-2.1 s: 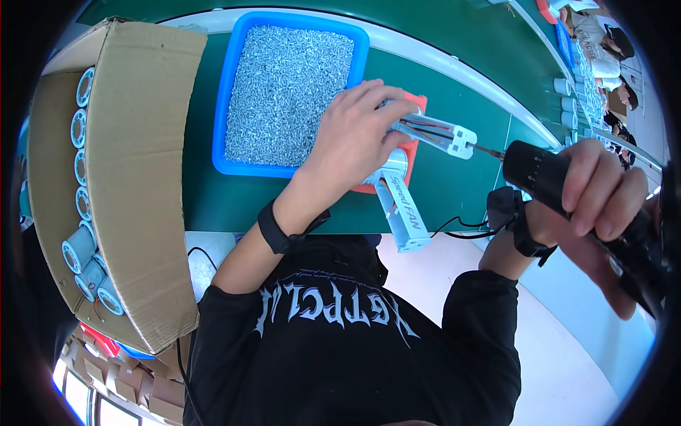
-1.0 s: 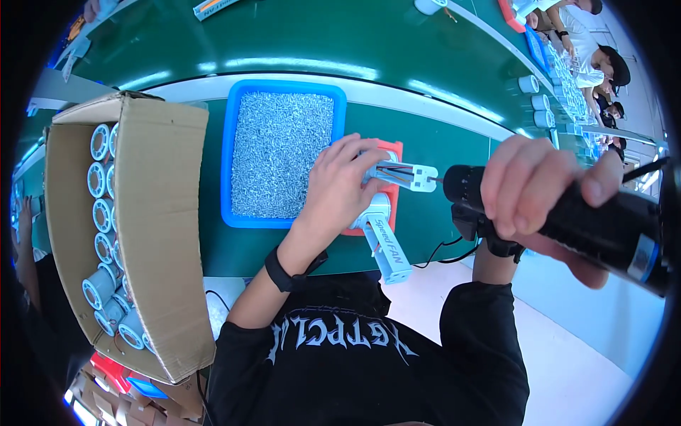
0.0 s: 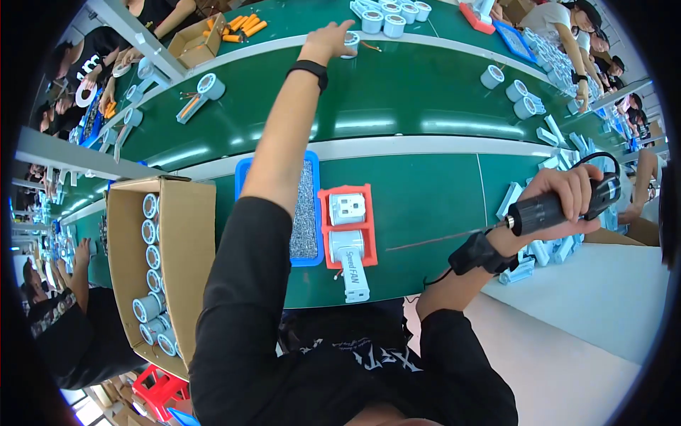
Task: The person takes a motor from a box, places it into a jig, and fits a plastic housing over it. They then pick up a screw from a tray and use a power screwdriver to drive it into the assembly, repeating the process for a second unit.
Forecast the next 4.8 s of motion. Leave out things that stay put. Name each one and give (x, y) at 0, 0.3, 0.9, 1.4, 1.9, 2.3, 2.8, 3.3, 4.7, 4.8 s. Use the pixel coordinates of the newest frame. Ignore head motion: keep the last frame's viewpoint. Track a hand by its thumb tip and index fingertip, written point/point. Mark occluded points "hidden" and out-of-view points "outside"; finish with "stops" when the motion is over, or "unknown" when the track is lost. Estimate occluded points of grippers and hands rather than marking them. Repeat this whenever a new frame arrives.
black power screwdriver: (559, 206) (566, 214) (569, 230) (562, 223) (590, 224) (584, 251) (589, 263) (593, 268) (551, 307) (550, 283)
light blue fan with handle: (350, 264) (350, 264) (350, 264) (350, 264) (350, 264) (350, 264) (350, 264) (350, 264) (346, 262) (354, 249)
round fan motor with wires: (349, 44) (347, 46) (461, 186) stops
round fan motor with wires: (492, 77) (492, 77) (492, 77) (466, 79) (426, 165) stops
pair of light blue plastic housings: hidden (553, 129) (553, 129) (553, 129) (553, 129) (553, 129) (541, 144) hidden hidden hidden
left hand: (350, 49)/(349, 25) (351, 58)/(355, 38) (478, 140)/(490, 119) (456, 91)/(469, 75) (448, 164)/(466, 146) (504, 125)/(531, 110) (511, 143)/(522, 133) (538, 195)/(537, 185) (338, 255)/(333, 234) (358, 254)/(355, 229)
right hand: (602, 231)/(604, 178) (602, 238)/(609, 188) (601, 253)/(611, 218) (592, 242)/(601, 213) (618, 246)/(627, 212) (610, 261)/(620, 243) (612, 272)/(618, 257) (616, 286)/(624, 258) (596, 409)/(610, 367) unknown

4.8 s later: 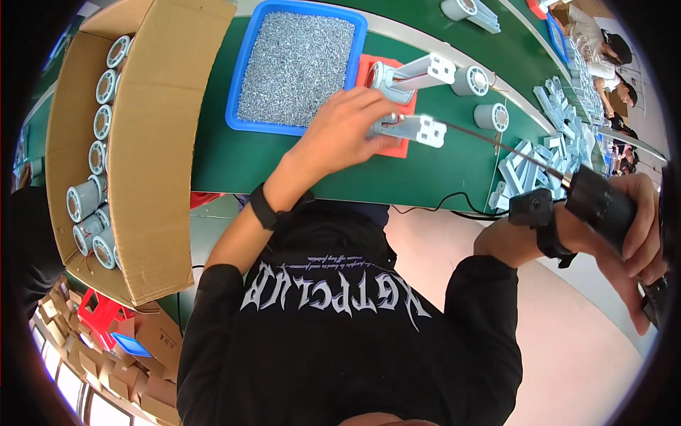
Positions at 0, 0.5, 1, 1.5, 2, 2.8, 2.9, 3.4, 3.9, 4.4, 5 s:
black power screwdriver: (619, 222) (595, 199) (574, 172) (590, 179) (602, 174) (561, 151) (561, 153) (558, 125) (590, 169) (586, 174) (555, 158)
left hand: (386, 142)/(396, 111) (331, 120)/(333, 101) (321, 104)/(321, 104) (371, 134)/(372, 130) (386, 135)/(391, 127) (318, 105)/(319, 103) (319, 103)/(322, 101) (369, 124)/(376, 117) (380, 126)/(383, 120) (379, 135)/(387, 124) (370, 141)/(376, 115)

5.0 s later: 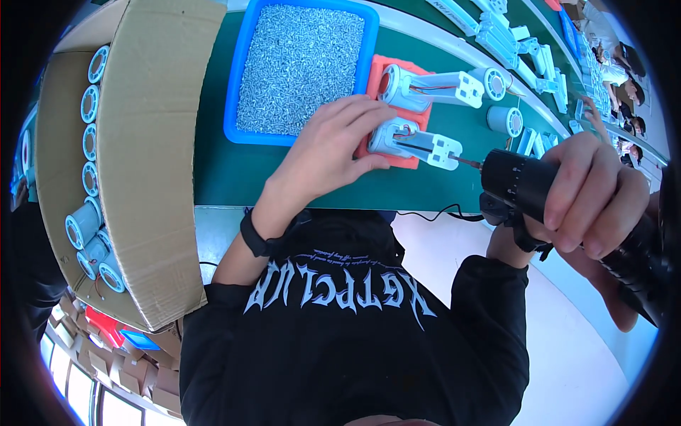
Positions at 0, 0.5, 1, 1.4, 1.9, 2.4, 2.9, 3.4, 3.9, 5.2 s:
black power screwdriver: (575, 213) (568, 228) (615, 298) (566, 335) (545, 330) (560, 309) (595, 280) (613, 250) (633, 204) (619, 165)
left hand: (381, 151)/(389, 124) (383, 155)/(396, 126) (376, 145)/(388, 116) (463, 29)/(481, 3) (541, 88)/(533, 74) unknown
right hand: (601, 325)/(610, 243) (596, 337)/(628, 250) unknown

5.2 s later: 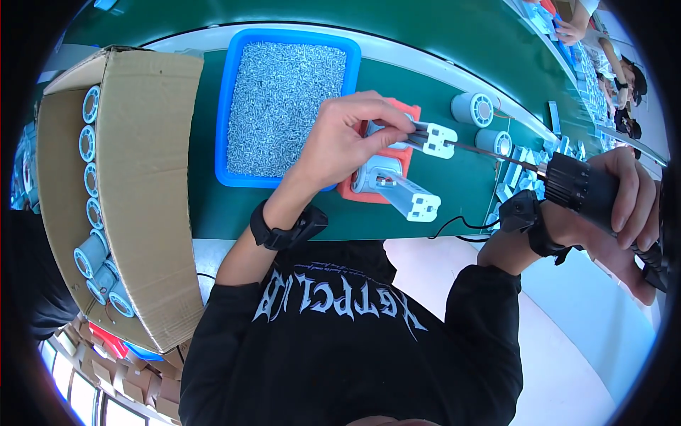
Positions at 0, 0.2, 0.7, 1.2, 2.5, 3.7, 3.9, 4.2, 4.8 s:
black power screwdriver: (604, 204) (604, 205) (595, 208) (566, 202) (568, 153) (601, 210) (604, 210) (607, 207) (598, 207)
left hand: (397, 134)/(408, 127) (395, 136)/(406, 127) (402, 132)/(414, 126) (316, 138)/(315, 130) (371, 116)/(372, 108) (385, 127)/(395, 126) (390, 136)/(399, 124) (391, 141)/(395, 126) (395, 140)/(400, 129)

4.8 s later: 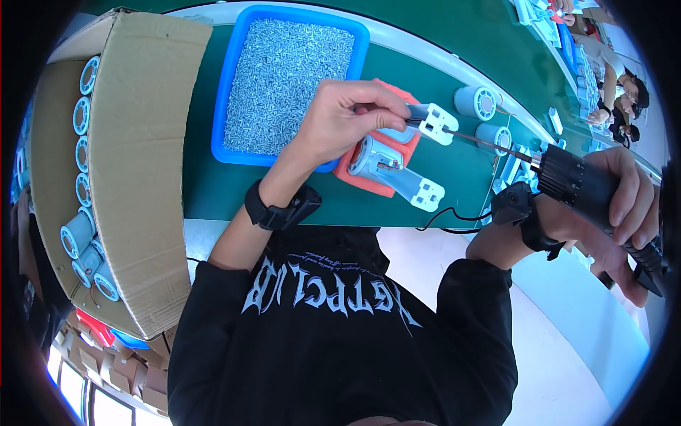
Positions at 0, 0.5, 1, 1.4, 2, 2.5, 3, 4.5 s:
black power screwdriver: (598, 202) (590, 208) (571, 213) (577, 217) (576, 223) (564, 220) (607, 223) (425, 147)
light blue fan with handle: (418, 121) (410, 122) (419, 128) (423, 131) (425, 133) (422, 132) (419, 124) outside
light blue fan with handle: (394, 173) (394, 173) (394, 173) (394, 173) (394, 173) (394, 173) (394, 173) outside
left hand: (399, 124)/(405, 113) (392, 128)/(403, 104) (392, 134)/(407, 109) (392, 134)/(407, 110) (392, 133)/(408, 110) (387, 132)/(406, 109) (384, 129)/(392, 107) outside
right hand: (635, 308)/(640, 246) (620, 326)/(628, 254) (597, 327)/(623, 242) (601, 328)/(646, 261) (600, 329)/(637, 265) (593, 323)/(639, 259) (659, 238)/(656, 178) (400, 137)/(420, 119)

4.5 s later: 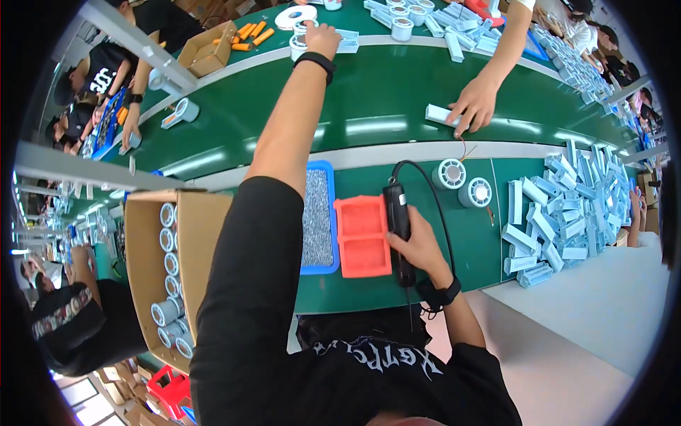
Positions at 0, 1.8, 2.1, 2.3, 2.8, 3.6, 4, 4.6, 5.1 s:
round fan motor with wires: (475, 193) (362, 255) stops
round fan motor with wires: (449, 175) (358, 209) (358, 211) (360, 215) (365, 220) (366, 221) (357, 219) stops
light blue plastic housing: (515, 202) (515, 202) (515, 202) (513, 189) (443, 206) (457, 162) (460, 207) (472, 210) (469, 218)
light blue plastic housing: hidden hidden hidden hidden hidden hidden (347, 54) (380, 104) (370, 170)
left hand: (331, 41)/(336, 37) (354, 224)/(352, 199) (356, 222)/(353, 197) (357, 223)/(357, 205) (362, 215)/(366, 211) (356, 212)/(363, 207) (317, 60)/(313, 56) (359, 98)/(362, 85) (350, 169)/(348, 158)
right hand: (391, 229)/(405, 208) (374, 256)/(369, 232) (460, 183)/(473, 162) (509, 180)/(519, 173) (436, 196)/(441, 177) (448, 190)/(454, 176) (463, 204)/(469, 187) (463, 220)/(475, 200) (468, 236)/(475, 189)

